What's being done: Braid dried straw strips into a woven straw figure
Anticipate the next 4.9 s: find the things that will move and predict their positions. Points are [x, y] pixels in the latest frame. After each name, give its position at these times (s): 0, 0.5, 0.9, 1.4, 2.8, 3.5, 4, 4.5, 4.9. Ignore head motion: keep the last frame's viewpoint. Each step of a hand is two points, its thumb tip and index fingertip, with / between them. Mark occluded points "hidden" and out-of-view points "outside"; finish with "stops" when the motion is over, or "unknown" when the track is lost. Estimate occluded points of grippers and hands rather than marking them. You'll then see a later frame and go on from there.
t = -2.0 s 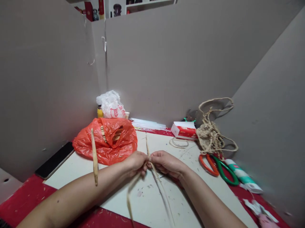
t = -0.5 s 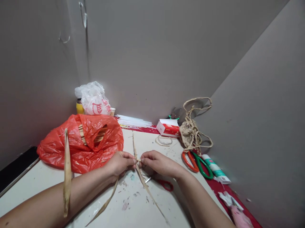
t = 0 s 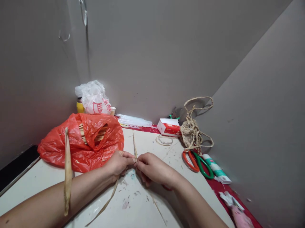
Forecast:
left hand: [139, 160]/[136, 161] [140, 161]/[135, 162] [139, 161]/[137, 161] [140, 161]/[140, 161] [139, 163]/[137, 166] [137, 161]/[133, 167] [136, 163]/[135, 168] stops
right hand: [138, 165]/[140, 175] [131, 179]/[134, 185] [134, 154]/[137, 163] [137, 159]/[139, 169] [137, 163]/[139, 168] [138, 168]/[143, 171] [140, 174]/[144, 181] [137, 188]/[143, 196] [134, 159]/[138, 171]

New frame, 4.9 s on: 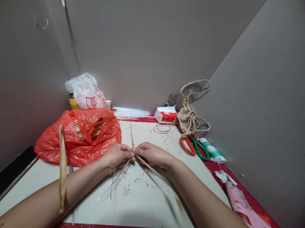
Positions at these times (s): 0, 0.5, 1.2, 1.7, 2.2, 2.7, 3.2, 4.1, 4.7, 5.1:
braided straw strands: [133, 151] [134, 150] [134, 153] [133, 155] [134, 158] [135, 156] [135, 151] stops
wide dried straw strip: [63, 168] [63, 168] [63, 168] [63, 168] [63, 168] [57, 171] [124, 178] [129, 182] [82, 132] [64, 143]
right hand: [131, 150]/[136, 161] [133, 149]/[136, 159] [135, 153]/[140, 161] [135, 155]/[136, 162] [134, 157]/[137, 163] [134, 155]/[139, 161] [135, 152]/[139, 158] [134, 157]/[139, 159] stops

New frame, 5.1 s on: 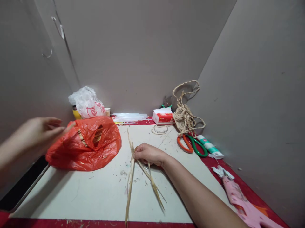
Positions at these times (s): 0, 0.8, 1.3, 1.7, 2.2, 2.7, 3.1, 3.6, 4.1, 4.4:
wide dried straw strip: [71, 149] [52, 162] stops
thin dried straw strip: [130, 190] [124, 186] [119, 191] [123, 191] [107, 179] [111, 192] [113, 192] [112, 189] [117, 192] [118, 192]
left hand: [71, 137]/[68, 133] [128, 145]/[124, 148] [131, 158]/[125, 159] [133, 158]/[126, 159] [129, 158]/[128, 155] [132, 157]/[128, 158] [133, 158]/[127, 158] [132, 153]/[128, 157] [132, 155]/[129, 158] [132, 155]/[129, 158]
right hand: [135, 158]/[140, 159] [131, 156]/[133, 162] [131, 153]/[132, 159] [130, 153]/[134, 160] [129, 153]/[132, 161] [130, 153]/[135, 162] [130, 155]/[136, 162] [131, 158]/[139, 161] [137, 157]/[139, 161] [137, 156]/[139, 160]

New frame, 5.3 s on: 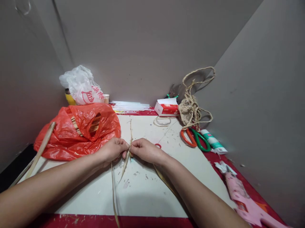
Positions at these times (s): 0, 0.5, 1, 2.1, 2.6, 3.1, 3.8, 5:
thin dried straw strip: [113, 189] [105, 186] [99, 186] [107, 190] [120, 198] [127, 196] [144, 192] [148, 194]
left hand: [130, 145]/[127, 151] [131, 144]/[124, 146] [128, 147]/[126, 148] [129, 146]/[126, 146] [128, 148]/[126, 149] [129, 153]/[128, 147] [125, 153]/[130, 156] [133, 150]/[128, 156]
right hand: [131, 150]/[134, 155] [131, 150]/[135, 155] [130, 151]/[134, 156] [131, 152]/[129, 159] [128, 153]/[130, 158] [129, 152]/[135, 156] stops

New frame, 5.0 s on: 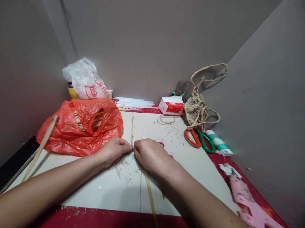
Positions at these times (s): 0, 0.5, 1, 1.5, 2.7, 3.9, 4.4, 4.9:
left hand: [136, 147]/[130, 153] [134, 148]/[129, 152] [134, 149]/[130, 153] [131, 149]/[128, 152] [129, 149]/[126, 151] [131, 154]/[133, 153] [128, 151]/[129, 145] [126, 152]/[124, 157]
right hand: [139, 149]/[138, 153] [140, 152]/[137, 154] [139, 148]/[141, 155] [135, 156]/[136, 161] [133, 150]/[133, 156] [127, 150]/[128, 159] [127, 150]/[130, 154] [129, 147]/[134, 156]

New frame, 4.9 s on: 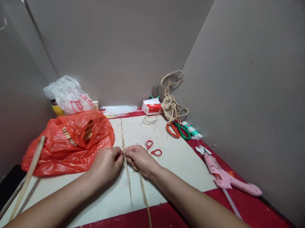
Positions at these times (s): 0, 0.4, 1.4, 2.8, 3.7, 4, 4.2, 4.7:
left hand: [121, 157]/[120, 163] [119, 150]/[121, 146] [125, 152]/[121, 157] [126, 152]/[122, 156] [131, 158]/[131, 159] [123, 155]/[124, 153] [123, 154]/[125, 154] [126, 153]/[125, 161]

